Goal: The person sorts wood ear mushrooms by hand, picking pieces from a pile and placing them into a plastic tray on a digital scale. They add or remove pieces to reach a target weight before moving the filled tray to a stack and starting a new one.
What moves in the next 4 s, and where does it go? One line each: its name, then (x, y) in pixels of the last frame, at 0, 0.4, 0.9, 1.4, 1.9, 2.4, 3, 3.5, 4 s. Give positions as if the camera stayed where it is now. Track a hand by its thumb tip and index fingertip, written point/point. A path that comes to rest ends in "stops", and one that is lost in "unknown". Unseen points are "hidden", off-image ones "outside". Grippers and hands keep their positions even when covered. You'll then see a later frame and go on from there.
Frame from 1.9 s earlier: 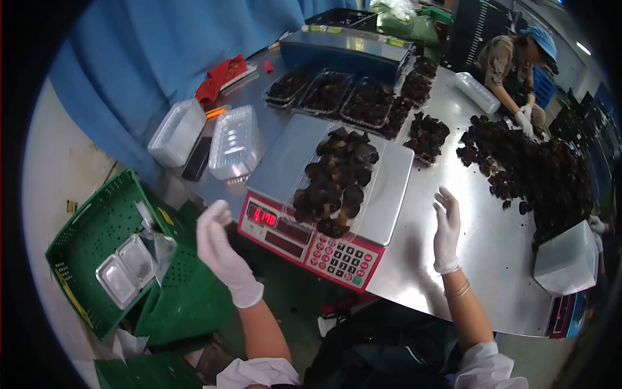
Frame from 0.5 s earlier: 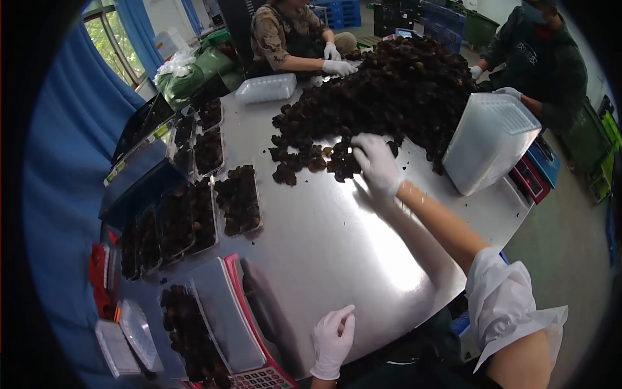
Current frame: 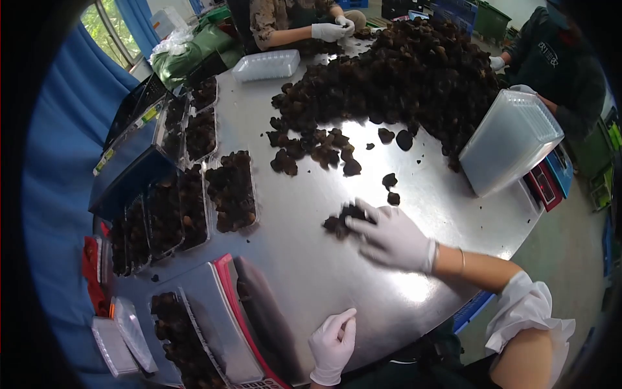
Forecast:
handful of dark wood ear mushrooms: (343, 222) (361, 270) (376, 266) (372, 273) (395, 269) (397, 265) (370, 280) hidden hidden
right hand: (367, 246)/(353, 220) (405, 262)/(399, 245) (382, 258)/(373, 252) (382, 280)/(374, 266) (442, 258)/(440, 248) (386, 272)/(407, 225) (375, 293)/(373, 286) (515, 270)/(517, 260) (454, 247)/(460, 218)

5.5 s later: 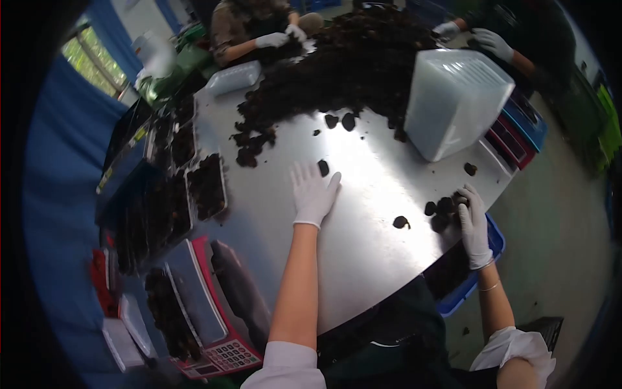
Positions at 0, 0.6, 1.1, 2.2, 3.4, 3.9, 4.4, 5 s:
bunch of small wood ear mushroom scraps: (445, 211) (449, 212) (485, 199) hidden hidden hidden hidden hidden
cluster of wood ear mushrooms: hidden hidden hidden (328, 77) (338, 216) (310, 261) (326, 283) (326, 283)
brown wood ear mushroom piece: hidden hidden hidden hidden (323, 185) (323, 185) (345, 223) hidden
left hand: (338, 177)/(309, 158) (331, 198)/(331, 190) (342, 209)/(341, 201) (302, 236)/(316, 247) (307, 234)/(299, 219) (273, 237)/(276, 224) (246, 239)/(254, 225) (240, 242)/(248, 229)
right hand: (461, 207)/(462, 194) (379, 194)/(392, 168) (457, 191)/(467, 174) (323, 89)/(325, 73) (341, 253)/(330, 219) (319, 263)/(306, 236) (356, 233)/(337, 211) (314, 213)/(305, 206)

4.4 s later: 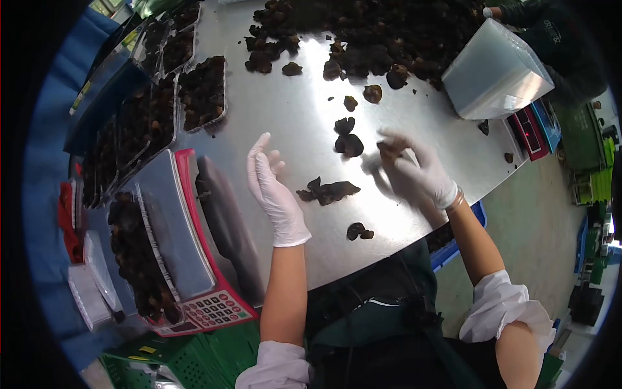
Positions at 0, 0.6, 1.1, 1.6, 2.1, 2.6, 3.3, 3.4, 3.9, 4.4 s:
small black wood ear mushroom piece: (310, 190) (310, 190) (310, 180) (400, 142) hidden hidden hidden hidden hidden hidden
left hand: (256, 151)/(266, 135) (243, 156)/(255, 141) (244, 152)/(256, 138) (267, 148)/(273, 134) (316, 156)/(322, 147) (288, 153)/(302, 146) (321, 190)/(324, 172) (330, 210)/(339, 188) (314, 193)/(314, 182) (345, 205)/(355, 198)
right hand: (399, 166)/(381, 135) (344, 133)/(333, 124) (319, 179)/(317, 169) (385, 148)/(378, 139) (466, 188)/(460, 170) (388, 198)/(386, 162) (444, 175)/(446, 176) (482, 193)/(481, 190) (320, 149)/(319, 114) (457, 161)/(464, 144)

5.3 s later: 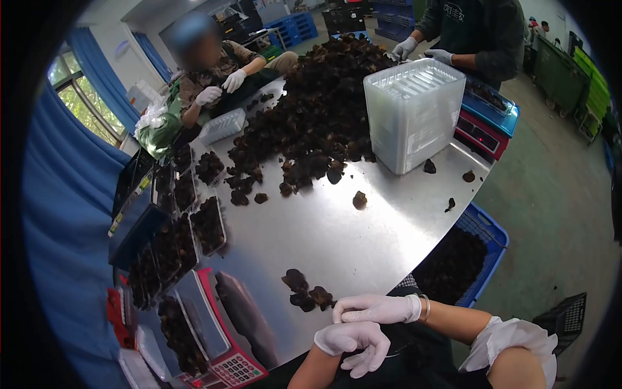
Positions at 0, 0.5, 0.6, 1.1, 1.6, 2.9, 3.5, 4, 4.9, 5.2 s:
large wood ear mushroom clump: hidden hidden hidden hidden hidden (309, 195) (309, 195) (282, 255) (252, 297) (279, 293)
left hand: (348, 345)/(371, 367) (348, 361)/(372, 378) (354, 351)/(382, 368) (356, 366)/(382, 376) (359, 356)/(378, 366) (273, 259)/(275, 256) (266, 255)/(266, 248) (274, 258)/(268, 248) (243, 291)/(240, 276) (254, 297)/(250, 283)
right hand: (341, 320)/(344, 327) (342, 325)/(346, 327) (336, 321)/(340, 322) (341, 325)/(345, 328) (340, 320)/(346, 322) (316, 266)/(305, 250) (321, 225)/(307, 214) (366, 231)/(362, 208) (317, 294)/(303, 283) (278, 308)/(272, 287)

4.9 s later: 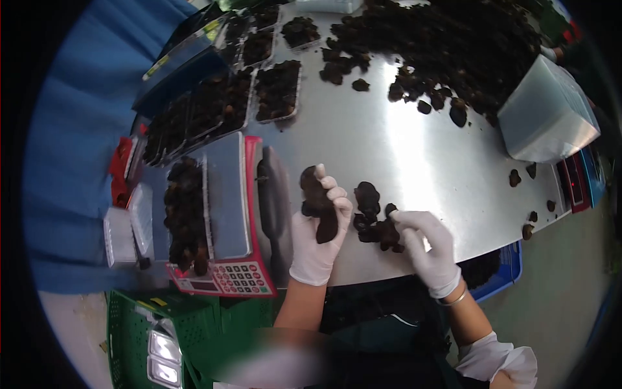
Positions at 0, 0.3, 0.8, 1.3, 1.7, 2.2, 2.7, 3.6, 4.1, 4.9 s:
cluster of wood ear mushrooms: (377, 228) (377, 228) (377, 228) (377, 228) (377, 228) (366, 206) (411, 175) (203, 187) (322, 179) (338, 184)
large wood ear mushroom clump: (319, 202) (353, 210) (353, 215) (360, 222) (340, 182) (331, 180) (336, 176) hidden hidden hidden
left hand: (311, 190)/(317, 168) (325, 205)/(324, 182) (338, 239)/(326, 207) (341, 234)/(340, 216) (336, 194)/(334, 182) (312, 191)/(311, 179) (326, 196)/(325, 181) (301, 212)/(298, 192) (303, 182)/(307, 176) (321, 190)/(313, 175)
right hand: (404, 235)/(397, 216) (348, 232)/(349, 199) (350, 234)/(346, 208) (371, 242)/(363, 223) (433, 228)/(434, 205) (364, 223)/(362, 203) (421, 158)/(402, 156) (178, 167)/(175, 177) (308, 138)/(313, 146) (243, 182)/(233, 172)

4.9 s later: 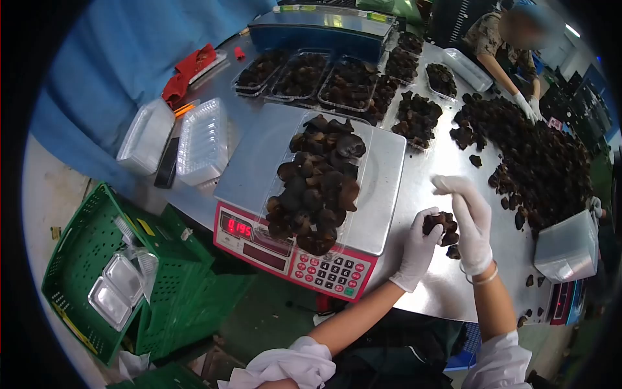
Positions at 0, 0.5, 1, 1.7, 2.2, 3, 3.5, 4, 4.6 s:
brown wood ear mushroom piece: hidden hidden hidden hidden hidden (330, 181) (330, 179) (526, 285) hidden
left hand: (441, 228)/(438, 213) (479, 308)/(494, 272) (463, 292)/(472, 258) (463, 285)/(466, 265) (465, 282)/(465, 252) (266, 176)/(267, 163) (264, 163)/(269, 144) (427, 318)/(435, 305) (440, 230)/(441, 215)
right hand: (451, 199)/(437, 183) (492, 294)/(481, 282) (515, 320)/(526, 309) (334, 213)/(325, 196) (401, 217)/(391, 207) (368, 177)/(367, 190) (333, 185)/(331, 171) (519, 291)/(526, 280) (470, 264)/(471, 252)

